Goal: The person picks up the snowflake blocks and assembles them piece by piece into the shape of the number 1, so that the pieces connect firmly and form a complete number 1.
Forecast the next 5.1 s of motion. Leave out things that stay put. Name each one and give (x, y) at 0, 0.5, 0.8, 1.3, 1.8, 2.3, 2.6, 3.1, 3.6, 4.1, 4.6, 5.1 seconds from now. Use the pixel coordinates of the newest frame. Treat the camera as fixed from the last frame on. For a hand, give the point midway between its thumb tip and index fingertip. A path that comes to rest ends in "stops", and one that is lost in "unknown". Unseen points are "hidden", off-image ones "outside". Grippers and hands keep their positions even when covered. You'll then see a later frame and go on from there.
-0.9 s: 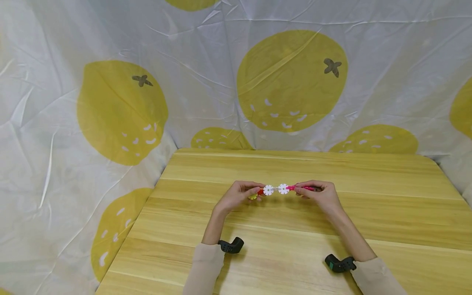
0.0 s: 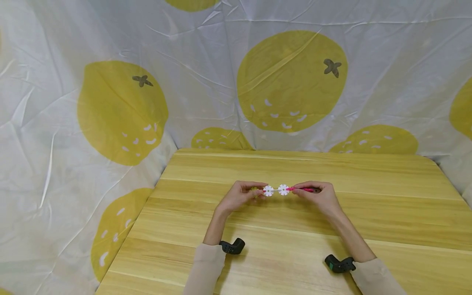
chain of multicolored snowflake blocks: (283, 190) (283, 189) (282, 189) (282, 189) (289, 194) (292, 198) stops
left hand: (260, 190) (265, 192) (264, 191) (264, 190) (273, 195) (275, 197) (275, 194) (270, 193) (269, 190) (269, 187) stops
right hand: (290, 190) (290, 189) (290, 189) (292, 186) (279, 194) (278, 198) (278, 199) stops

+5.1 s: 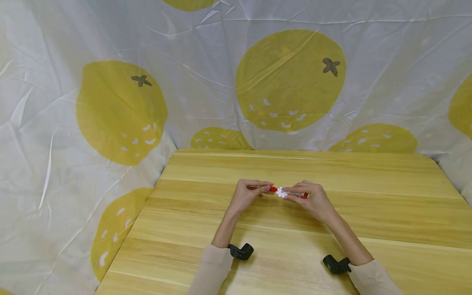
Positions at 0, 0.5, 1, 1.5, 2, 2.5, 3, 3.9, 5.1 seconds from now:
chain of multicolored snowflake blocks: (294, 194) (294, 194) (293, 195) (295, 196) (297, 197) (293, 191) (291, 187) (287, 186) (285, 190)
left hand: (266, 185) (266, 185) (267, 183) (269, 188) (272, 196) (272, 196) (272, 193) (278, 196) (278, 195)

